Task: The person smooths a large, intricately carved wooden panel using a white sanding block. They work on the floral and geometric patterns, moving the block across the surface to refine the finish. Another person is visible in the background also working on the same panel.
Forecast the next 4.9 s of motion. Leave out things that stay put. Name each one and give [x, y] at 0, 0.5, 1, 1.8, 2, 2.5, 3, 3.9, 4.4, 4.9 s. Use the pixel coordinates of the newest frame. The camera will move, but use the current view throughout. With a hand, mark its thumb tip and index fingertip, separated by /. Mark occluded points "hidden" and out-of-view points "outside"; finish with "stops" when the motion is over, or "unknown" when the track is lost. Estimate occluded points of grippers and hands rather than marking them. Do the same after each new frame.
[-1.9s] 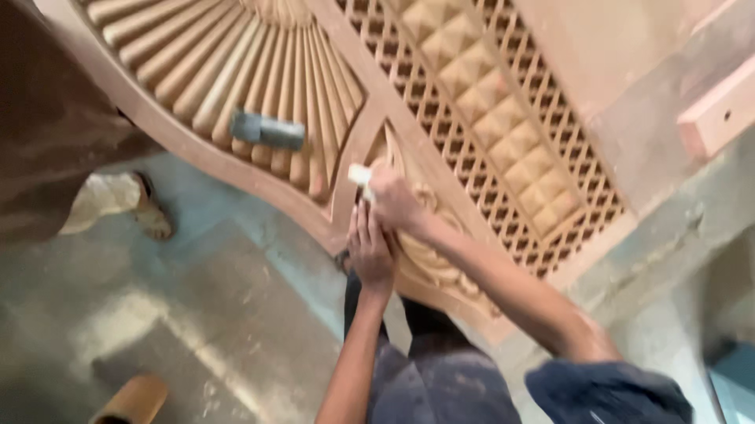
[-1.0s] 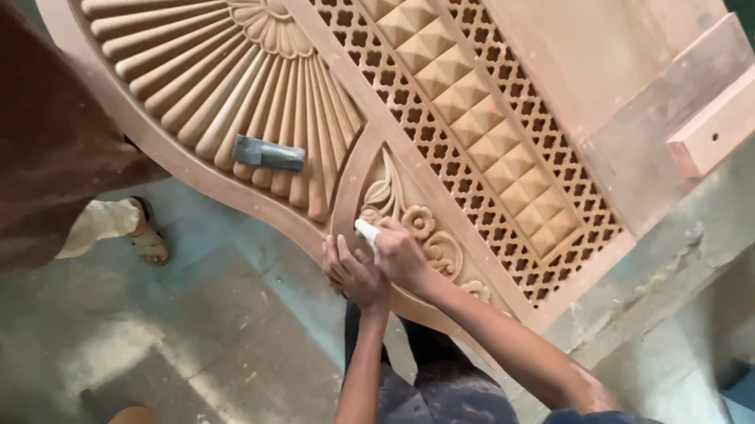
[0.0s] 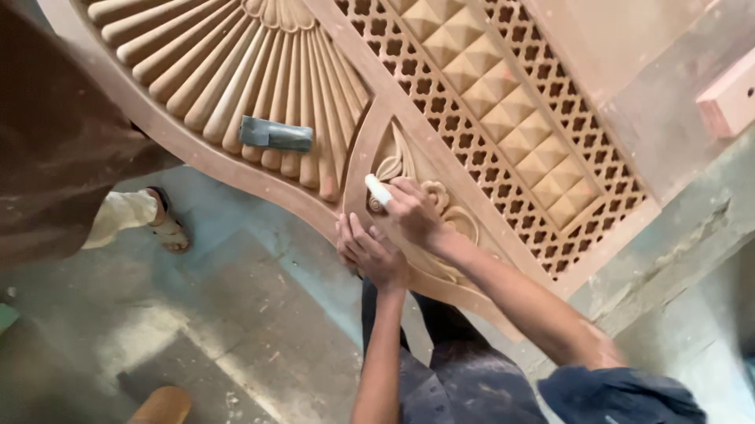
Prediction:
white sanding block: [377, 190] [409, 188] [399, 221] [427, 206] [415, 238] [417, 233] [417, 226] [444, 238] [433, 263] [466, 223]
left hand: [374, 230]/[352, 218] [372, 230]/[350, 216] [372, 228]/[352, 214] [415, 269]/[418, 244] [427, 293]/[427, 271] [410, 268]/[402, 243] [408, 262]/[397, 241] [421, 272]/[419, 245] [420, 269]/[422, 241] [401, 254]/[415, 229]
right hand: [395, 207]/[385, 190] [407, 220]/[405, 212] [407, 223]/[402, 215] [427, 226]/[423, 215] [426, 249]/[422, 236] [432, 252]/[427, 236] [428, 243]/[424, 231] [453, 253]/[451, 253] [445, 274]/[440, 266] [460, 232]/[464, 218]

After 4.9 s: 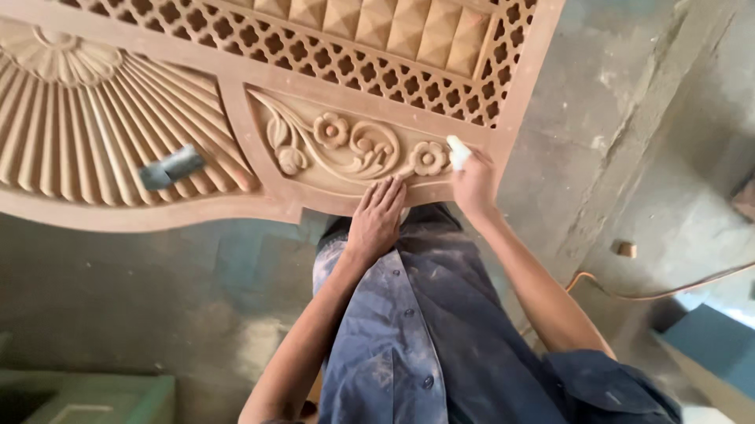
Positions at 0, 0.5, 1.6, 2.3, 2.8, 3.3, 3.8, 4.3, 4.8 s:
white sanding block: [458, 151] [434, 156] [455, 139] [462, 164] [498, 152] [447, 170] [467, 149] [460, 159] [459, 159]
left hand: [403, 214]/[405, 185] [395, 210]/[402, 188] [390, 213]/[397, 185] [390, 216]/[396, 185] [391, 217]/[397, 185] [391, 209]/[398, 179] [391, 195]/[395, 169] [385, 184]/[392, 160] [377, 160]/[382, 133]
right hand: [456, 164]/[453, 147] [440, 173]/[438, 151] [436, 151]/[441, 136] [466, 169]/[472, 151] [479, 162]/[485, 150] [450, 172]/[453, 162] [457, 167]/[459, 150] [453, 170]/[454, 157] [450, 169]/[458, 152]

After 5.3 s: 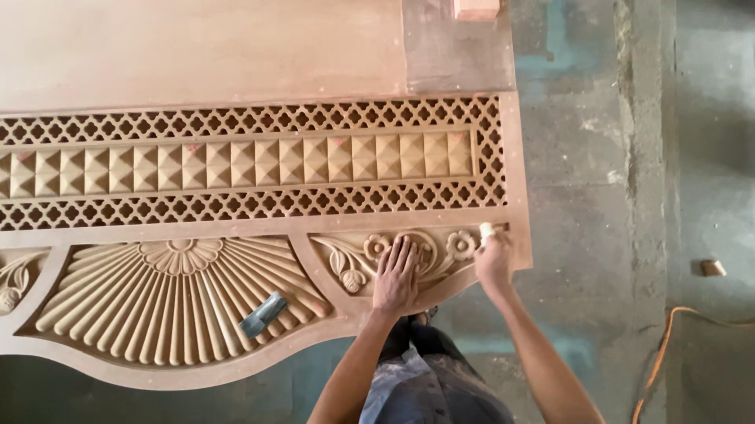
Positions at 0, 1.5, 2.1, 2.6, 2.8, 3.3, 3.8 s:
white sanding block: [486, 233] [430, 242] [423, 235] [423, 246] [424, 244] [442, 236] [431, 236]
left hand: [418, 267]/[413, 243] [412, 271]/[408, 245] [416, 272]/[410, 242] [413, 269]/[397, 245] [412, 267]/[393, 241] stops
right hand: [481, 246]/[485, 239] [443, 256]/[437, 240] [438, 249]/[426, 231] [433, 247]/[419, 243] [438, 246]/[429, 242] [449, 246]/[438, 232] [440, 248]/[429, 229]

